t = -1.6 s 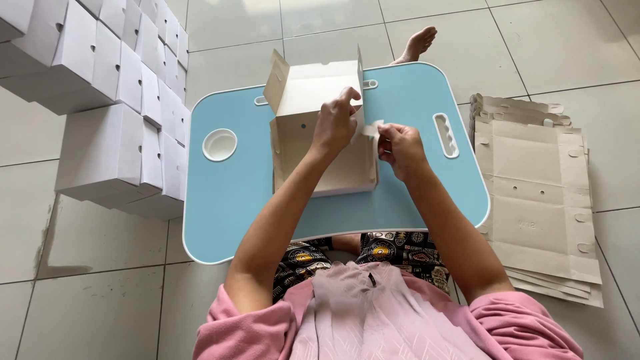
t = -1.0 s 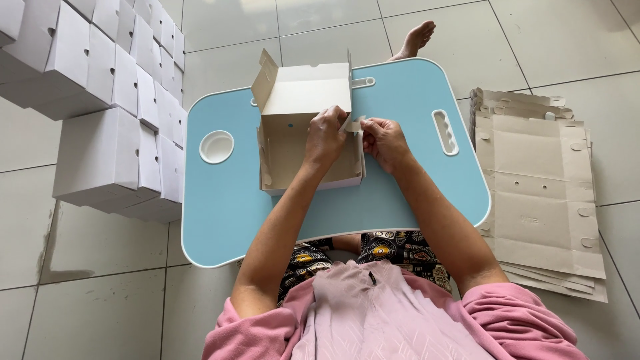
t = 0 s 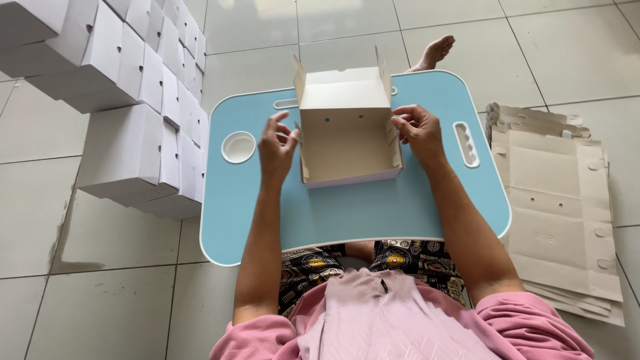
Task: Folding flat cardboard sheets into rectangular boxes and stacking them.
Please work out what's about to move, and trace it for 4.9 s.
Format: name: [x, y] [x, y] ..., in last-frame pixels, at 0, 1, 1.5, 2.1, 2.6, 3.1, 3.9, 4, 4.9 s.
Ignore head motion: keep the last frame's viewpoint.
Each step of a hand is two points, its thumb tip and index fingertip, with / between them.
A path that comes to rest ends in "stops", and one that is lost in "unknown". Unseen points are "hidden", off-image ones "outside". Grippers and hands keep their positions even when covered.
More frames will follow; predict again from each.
white cardboard box with hinged lid: [347, 128] [364, 113] [361, 114] [352, 117] [350, 121] [341, 127] [355, 135] [355, 134] [326, 129]
left hand: [296, 132]/[286, 111] [319, 134]/[314, 121] [317, 131]/[302, 114] [304, 121]/[295, 118] [294, 119]/[298, 102] [289, 119]/[300, 119] [302, 129]/[317, 132] [298, 131]/[314, 129] [364, 129]/[364, 109]
right hand: [392, 119]/[395, 113] [337, 132]/[329, 121] [334, 133]/[322, 122] [325, 142]/[310, 131] [398, 84]/[390, 68] [393, 93]/[378, 104] [370, 110]/[402, 84] [371, 111]/[401, 85] [357, 135]/[367, 117]

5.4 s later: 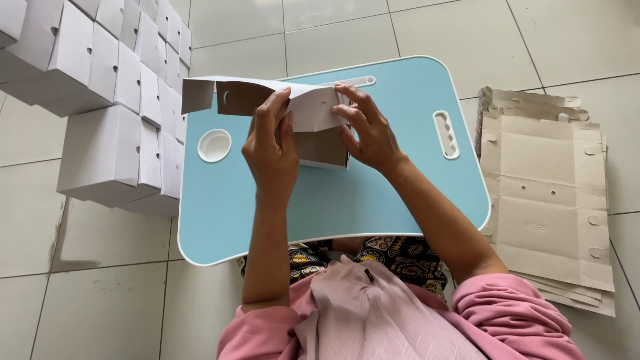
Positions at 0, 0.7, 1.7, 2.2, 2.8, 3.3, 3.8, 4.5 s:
white cardboard box with hinged lid: [295, 120] [288, 123] [290, 117] [283, 117] [280, 124] [278, 121] [324, 112] [356, 114]
left hand: [285, 111]/[287, 90] [326, 112]/[316, 94] [335, 116]/[334, 114] [334, 120]/[337, 106] [345, 124]/[332, 108] [346, 124]/[334, 107] [288, 121]/[280, 108] [337, 138]/[301, 99]
right hand: [339, 121]/[329, 111] [350, 107]/[343, 103] [350, 109]/[345, 105] [327, 124]/[329, 112] [339, 115]/[339, 102] [335, 120]/[330, 111] [367, 93]/[388, 78] [320, 157]/[328, 117]

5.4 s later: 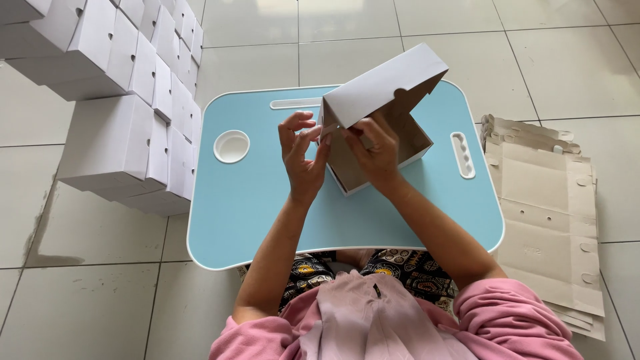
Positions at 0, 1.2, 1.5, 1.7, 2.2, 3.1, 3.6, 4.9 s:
white cardboard box with hinged lid: [381, 118] [382, 122] [387, 122] [389, 124] [387, 123] [344, 139] [354, 137] [357, 163]
left hand: [330, 135]/[329, 127] [334, 135]/[333, 130] [335, 138]/[328, 135] [344, 143]/[338, 139] [353, 146]/[343, 137] [282, 134]/[270, 102] [305, 130]/[287, 97] [294, 154]/[308, 129]
right hand: [343, 128]/[347, 128] [343, 142]/[345, 143] [352, 139]/[349, 138] [354, 139]/[351, 134] [352, 144]/[346, 137] [381, 131]/[417, 88] [394, 113]/[389, 117] [402, 139]/[389, 116]

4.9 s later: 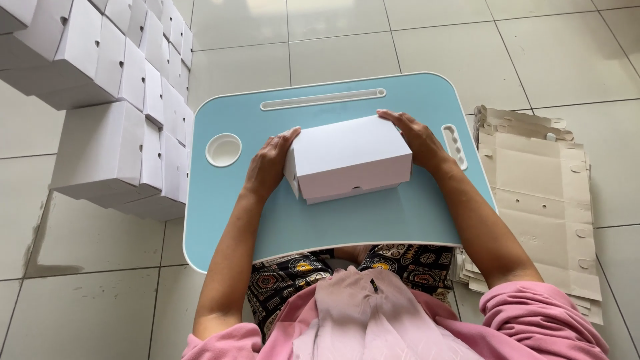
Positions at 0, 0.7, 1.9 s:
white cardboard box with hinged lid: [349, 160] [354, 164] [284, 150]
left hand: [286, 153]/[299, 128] [325, 176]/[330, 135] [256, 165]/[229, 145]
right hand: [394, 134]/[379, 111] [392, 152]/[381, 109] [327, 132]/[319, 113]

